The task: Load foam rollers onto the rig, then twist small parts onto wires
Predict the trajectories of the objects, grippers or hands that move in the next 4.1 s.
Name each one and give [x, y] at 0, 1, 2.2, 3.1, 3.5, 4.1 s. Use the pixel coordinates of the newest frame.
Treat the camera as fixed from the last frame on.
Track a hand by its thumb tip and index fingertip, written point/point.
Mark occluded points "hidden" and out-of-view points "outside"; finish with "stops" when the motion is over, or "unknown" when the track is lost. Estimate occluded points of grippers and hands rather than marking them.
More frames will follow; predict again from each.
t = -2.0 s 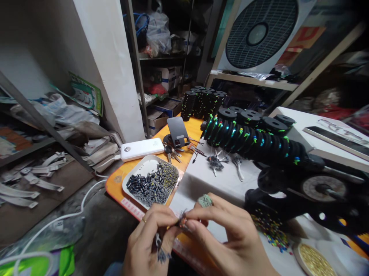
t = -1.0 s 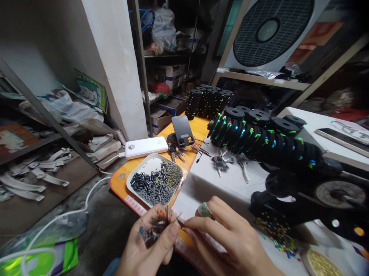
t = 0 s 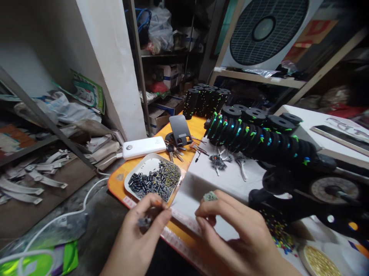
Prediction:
bundle of thin wires with grey beads: [144, 222] [187, 215] [179, 214] [178, 220] [184, 225] [163, 214]
left hand: [168, 206]/[166, 213] [187, 215]/[190, 227] [180, 216]/[180, 228] [184, 222]/[178, 235] [191, 226]/[183, 239] [171, 216]/[171, 236]
right hand: [207, 217]/[202, 227] [197, 214]/[189, 216] [196, 225]/[184, 222] [200, 221]/[191, 231] [195, 226]/[186, 230] [198, 218]/[190, 221]

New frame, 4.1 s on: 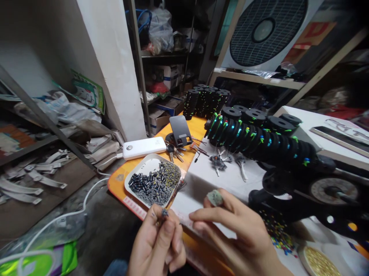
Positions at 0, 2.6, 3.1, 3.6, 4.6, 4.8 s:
bundle of thin wires with grey beads: [164, 215] hidden [119, 189] [125, 198] [141, 225] [141, 225]
right hand: [199, 218]/[191, 222] [166, 240]/[160, 248] unknown

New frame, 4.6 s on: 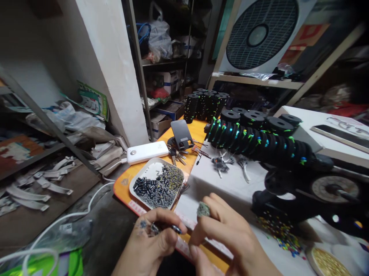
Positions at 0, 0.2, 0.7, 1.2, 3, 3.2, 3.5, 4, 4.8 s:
bundle of thin wires with grey beads: [146, 226] [147, 226] [147, 227] [146, 228] hidden [144, 228] [167, 211] [180, 219] [167, 220]
right hand: [199, 235]/[199, 254] [201, 237]/[199, 254] [202, 240]/[200, 254] [201, 236]/[200, 254] [182, 242]/[169, 236] [189, 231]/[181, 236] [195, 220]/[187, 228] [194, 222]/[186, 230] [191, 222]/[185, 228]

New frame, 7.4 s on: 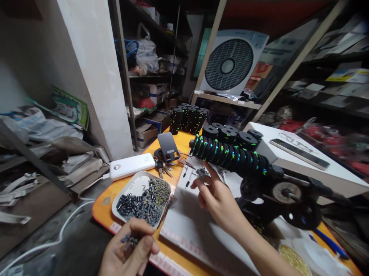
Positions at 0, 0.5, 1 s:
right hand: [201, 179]/[196, 167] [193, 256]/[184, 269] [188, 248]/[179, 248]

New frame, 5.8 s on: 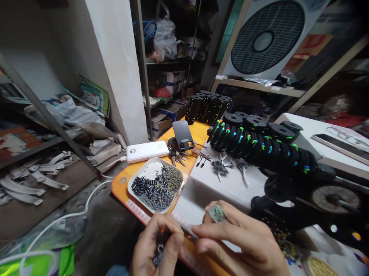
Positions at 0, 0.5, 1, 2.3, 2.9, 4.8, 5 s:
bundle of thin wires with grey beads: hidden hidden hidden [197, 217] [179, 215] hidden hidden
right hand: [202, 246]/[193, 235] [198, 247]/[190, 243] [217, 225]/[207, 232] [210, 219]/[202, 220] [209, 213]/[206, 224] unknown

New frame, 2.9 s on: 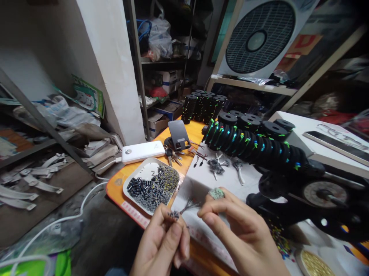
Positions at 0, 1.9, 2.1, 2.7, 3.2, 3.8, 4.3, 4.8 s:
bundle of thin wires with grey beads: [174, 215] hidden hidden [159, 217] [168, 225] [169, 222] [169, 222] [165, 226]
left hand: [180, 220]/[175, 235] [142, 164]/[152, 163] [155, 170]/[157, 169] [189, 215]/[178, 226] [193, 223]/[185, 233] [189, 222]/[187, 231] [187, 220]/[187, 230] [197, 224]/[188, 231]

